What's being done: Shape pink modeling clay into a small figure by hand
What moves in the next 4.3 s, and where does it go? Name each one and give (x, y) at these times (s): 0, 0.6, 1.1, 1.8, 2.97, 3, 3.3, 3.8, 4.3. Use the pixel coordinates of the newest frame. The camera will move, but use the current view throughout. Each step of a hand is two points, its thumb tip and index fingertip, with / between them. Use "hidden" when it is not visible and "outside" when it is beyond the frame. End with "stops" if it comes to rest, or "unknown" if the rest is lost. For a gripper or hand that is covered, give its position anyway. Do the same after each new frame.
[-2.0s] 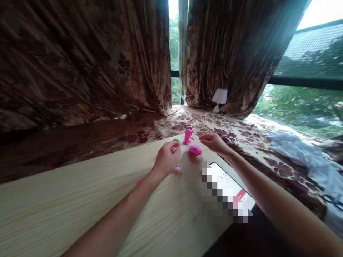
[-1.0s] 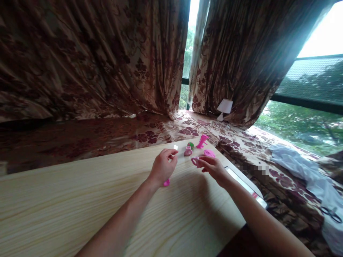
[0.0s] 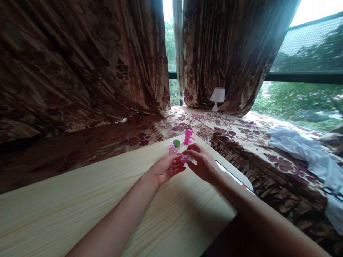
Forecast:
large piece of bright pink clay: (145, 186) (145, 186) hidden hidden (130, 180) (128, 178) (126, 175) (133, 176) (131, 178)
translucent pale pink plastic mold: (184, 158) (183, 148) (183, 148) stops
left hand: (183, 155)/(183, 155) (173, 150)/(170, 141) (177, 149)/(177, 146) (179, 152)/(176, 149) (110, 188)/(117, 182) (109, 187)/(117, 182) (119, 180)/(126, 179) (129, 180)/(132, 178) (126, 179)/(129, 176)
right hand: (188, 160)/(182, 154) (182, 150)/(182, 147) (183, 149)/(184, 148) (184, 151)/(186, 151) (121, 182)/(124, 183) (117, 181)/(120, 182) (116, 175)/(119, 174) (129, 171)/(130, 176) (132, 172)/(132, 180)

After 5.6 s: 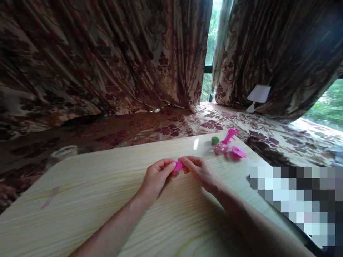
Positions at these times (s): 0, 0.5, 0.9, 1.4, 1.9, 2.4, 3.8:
left hand: (176, 164)/(177, 164) (176, 165)/(177, 163) (177, 165)/(179, 165) (176, 166)/(179, 173) (177, 167)/(177, 176) (173, 165)/(176, 162) (156, 148)/(179, 143)
right hand: (182, 161)/(179, 168) (178, 171)/(175, 162) (181, 166)/(177, 161) (181, 167)/(175, 167) (181, 169)/(178, 172) (186, 167)/(184, 169) (159, 168)/(161, 146)

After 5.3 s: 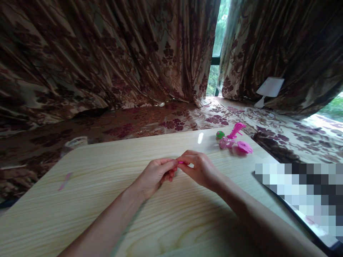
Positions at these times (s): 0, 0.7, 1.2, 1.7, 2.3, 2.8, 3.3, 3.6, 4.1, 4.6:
large piece of bright pink clay: (178, 163) (172, 158) (167, 159) (177, 161) (177, 160) (178, 157) (176, 158) (179, 157) (176, 157) (176, 158)
left hand: (178, 162)/(179, 168) (172, 162)/(175, 156) (170, 162)/(174, 154) (178, 161)/(185, 157) (177, 157)/(181, 161) (177, 159)/(180, 160) (177, 159)/(180, 158) (179, 159)/(183, 160) (178, 159)/(182, 158) (176, 160)/(180, 157)
right hand: (181, 165)/(175, 166) (186, 163)/(185, 168) (184, 158)/(178, 155) (181, 162)/(177, 162) (180, 163)/(177, 162) (182, 160)/(177, 158) (183, 158)/(180, 157) (185, 158)/(178, 158) (181, 162)/(176, 155) (180, 163)/(177, 157)

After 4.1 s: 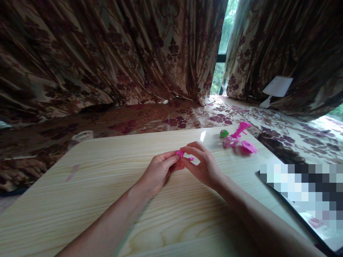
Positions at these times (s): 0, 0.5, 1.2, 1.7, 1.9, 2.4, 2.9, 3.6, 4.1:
left hand: (182, 155)/(186, 155) (180, 156)/(183, 154) (180, 156)/(182, 155) (181, 154)/(184, 157) (181, 154)/(184, 158) (185, 156)/(187, 153) (164, 131)/(190, 130) (139, 142)/(156, 122) (159, 136)/(181, 127)
right hand: (184, 158)/(180, 151) (184, 159)/(181, 153) (184, 159)/(181, 153) (186, 158)/(180, 158) (186, 156)/(180, 154) (187, 146)/(180, 142) (165, 145)/(168, 121) (130, 177)/(144, 133) (163, 165)/(162, 137)

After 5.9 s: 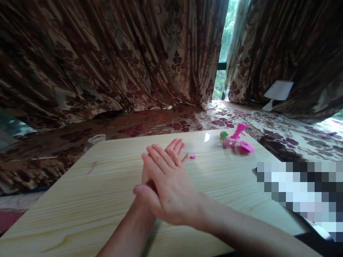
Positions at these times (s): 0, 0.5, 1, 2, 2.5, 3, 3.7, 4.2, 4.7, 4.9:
left hand: (162, 144)/(171, 133) (160, 144)/(175, 133) (168, 144)/(182, 135) (185, 153)/(185, 143) (181, 157)/(181, 158) (183, 158)/(182, 158) (182, 159)/(182, 157) (182, 153)/(182, 151) (180, 148)/(181, 146) (182, 151)/(184, 149)
right hand: (146, 170)/(151, 146) (152, 160)/(160, 134) (163, 152)/(164, 134) (186, 149)/(184, 147) (184, 152)/(182, 152) (185, 153)/(181, 154) (183, 155)/(179, 155) (187, 154)/(182, 148) (185, 152)/(180, 150) (187, 150)/(183, 147)

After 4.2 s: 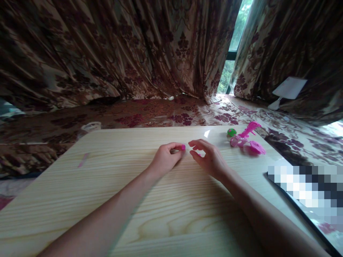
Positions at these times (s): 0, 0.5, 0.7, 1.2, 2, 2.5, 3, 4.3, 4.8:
large piece of bright pink clay: (183, 148) (187, 148) (189, 147) (189, 152) (185, 156) (189, 148) (191, 148) hidden hidden
left hand: (187, 151)/(186, 149) (186, 147)/(186, 144) (188, 150)/(189, 147) (180, 150)/(185, 149) (178, 150)/(183, 150) (186, 151)/(187, 147) (188, 151)/(189, 148) (210, 134)/(232, 144) (215, 136)/(233, 141)
right hand: (193, 153)/(187, 145) (191, 151)/(186, 148) (193, 148)/(189, 144) (192, 153)/(187, 152) (188, 156)/(183, 156) (192, 147)/(192, 145) (194, 146)/(192, 144) (217, 132)/(214, 121) (214, 129)/(213, 119)

